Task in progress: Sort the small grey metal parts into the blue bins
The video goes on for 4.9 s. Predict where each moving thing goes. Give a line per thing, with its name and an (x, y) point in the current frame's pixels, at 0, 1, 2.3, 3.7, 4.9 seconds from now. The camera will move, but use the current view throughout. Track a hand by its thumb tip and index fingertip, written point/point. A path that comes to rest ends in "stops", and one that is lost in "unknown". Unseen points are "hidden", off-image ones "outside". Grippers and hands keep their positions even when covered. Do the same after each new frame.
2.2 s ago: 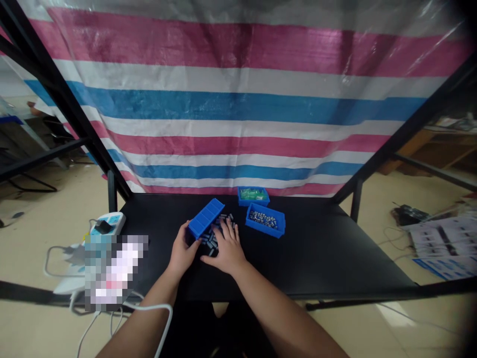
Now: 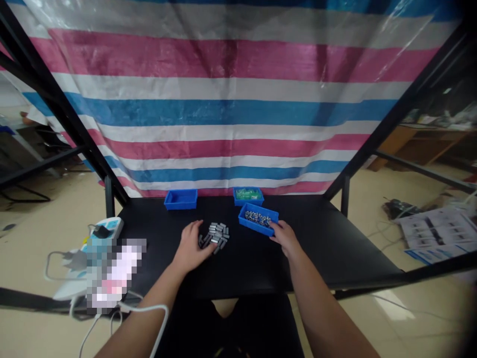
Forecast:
blue plastic bin: hidden (238, 221) (229, 219) (220, 207) (216, 198)
blue plastic bin: (248, 197) (248, 197) (248, 197) (248, 197) (271, 222)
bunch of small silver screws: hidden (236, 220) (219, 230) stops
bunch of green plastic packets: (247, 195) (247, 195) (247, 195) (247, 195) (270, 218)
left hand: (211, 240)/(201, 220) (226, 248)/(217, 217) (227, 243)/(217, 218) (210, 221)/(212, 218) (216, 234)/(212, 220)

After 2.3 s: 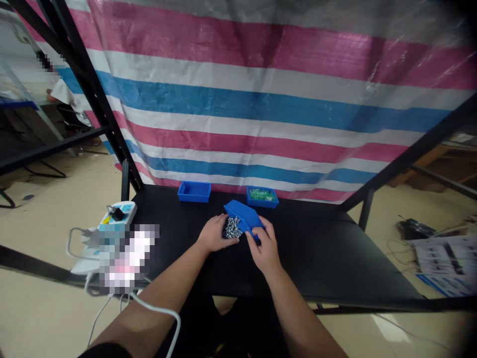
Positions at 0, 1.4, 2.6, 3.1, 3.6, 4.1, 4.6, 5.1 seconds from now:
blue plastic bin: (244, 218) (233, 205) (229, 195) stops
blue plastic bin: (262, 197) (262, 197) (286, 226) (282, 248) (294, 259) (272, 237) (259, 231) (254, 224)
bunch of green plastic packets: (262, 195) (262, 195) (288, 222) (283, 246) (295, 258) (268, 236) (246, 231) (235, 230)
left hand: (239, 242)/(230, 215) (224, 217)/(225, 214) (229, 232)/(226, 217) (265, 278)/(260, 229) (281, 289)/(269, 235) (239, 255)/(232, 214) (238, 253)/(231, 213) (234, 257)/(225, 209)
right hand: (250, 233)/(250, 235) (251, 207)/(252, 210) (294, 235)/(299, 236) (294, 267)/(304, 267) (284, 278)/(276, 256) (260, 254)/(264, 239) (252, 249)/(264, 224) (251, 240)/(263, 216)

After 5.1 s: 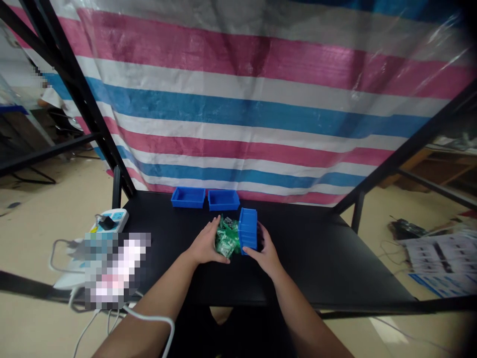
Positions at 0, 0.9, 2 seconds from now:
blue plastic bin: (248, 230) (255, 224) (269, 208)
left hand: (228, 265)/(220, 215) (226, 264)/(217, 215) (224, 249)/(219, 219)
right hand: (245, 247)/(257, 222) (256, 238)/(264, 220) (285, 202)/(276, 212)

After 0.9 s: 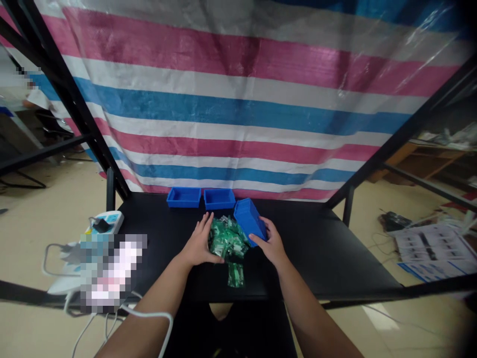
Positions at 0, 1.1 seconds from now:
blue plastic bin: (250, 221) (263, 206)
left hand: (222, 262)/(212, 213) (221, 247)/(215, 217)
right hand: (252, 235)/(259, 217) (279, 199)/(271, 209)

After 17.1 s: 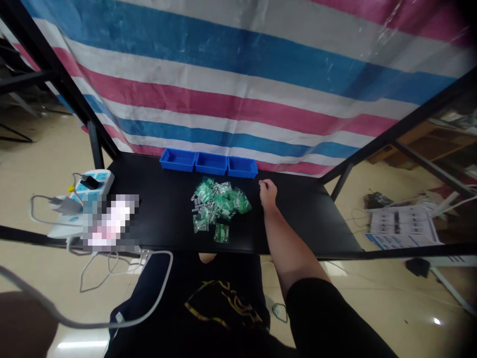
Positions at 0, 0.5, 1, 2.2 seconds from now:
white cable: hidden hidden (180, 234) (101, 253)
right hand: (261, 181)/(261, 186) (261, 181)/(261, 185) (252, 185)/(253, 188) (242, 198)/(242, 196)

